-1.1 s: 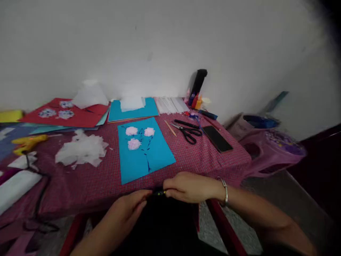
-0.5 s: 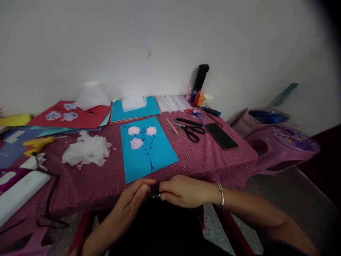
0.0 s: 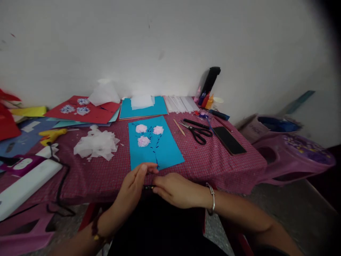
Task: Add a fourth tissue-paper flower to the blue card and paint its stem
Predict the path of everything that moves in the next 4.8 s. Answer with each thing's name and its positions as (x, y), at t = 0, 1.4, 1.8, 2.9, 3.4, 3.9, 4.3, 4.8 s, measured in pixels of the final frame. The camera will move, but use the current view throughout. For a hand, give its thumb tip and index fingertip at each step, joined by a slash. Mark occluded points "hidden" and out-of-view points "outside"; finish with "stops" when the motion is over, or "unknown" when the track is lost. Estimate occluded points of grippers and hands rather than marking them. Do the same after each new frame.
black brush pen: (152, 187) (175, 188) (183, 198) (174, 173) (165, 189) (162, 194) (159, 193) (168, 179)
translucent gray pen cap: hidden hidden (152, 185) (152, 189) (155, 190) (152, 191) (154, 191) (165, 154)
translucent gray pen cap: hidden hidden (202, 216) hidden hidden hidden hidden (171, 202)
right hand: (153, 190)/(154, 192) (175, 190)/(178, 202) (170, 186)/(171, 198) (174, 176)/(166, 175) (169, 192)/(163, 190) (164, 199)/(164, 203) (161, 199)/(157, 206) (164, 168)/(162, 173)

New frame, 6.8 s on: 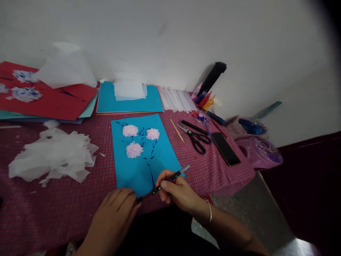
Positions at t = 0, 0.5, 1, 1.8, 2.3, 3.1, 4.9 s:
black brush pen: (167, 181) (168, 186) (180, 219) (178, 223) (175, 223) (184, 241) (190, 224)
translucent gray pen cap: (185, 169) (186, 174) (208, 210) (201, 214) (197, 212) (206, 227) (206, 210)
translucent gray pen cap: (141, 199) (149, 201) (153, 233) (150, 240) (148, 244) outside hidden
left hand: (138, 203)/(137, 200) (148, 204)/(143, 215) (150, 237)/(148, 243) (148, 243)/(152, 243) (145, 254)/(140, 254) outside (153, 248)/(156, 239)
right hand: (159, 182)/(157, 185) (158, 191)/(158, 192) (173, 249)/(168, 237) (155, 242)/(162, 244) (156, 244)/(162, 243) outside (178, 218)/(176, 232)

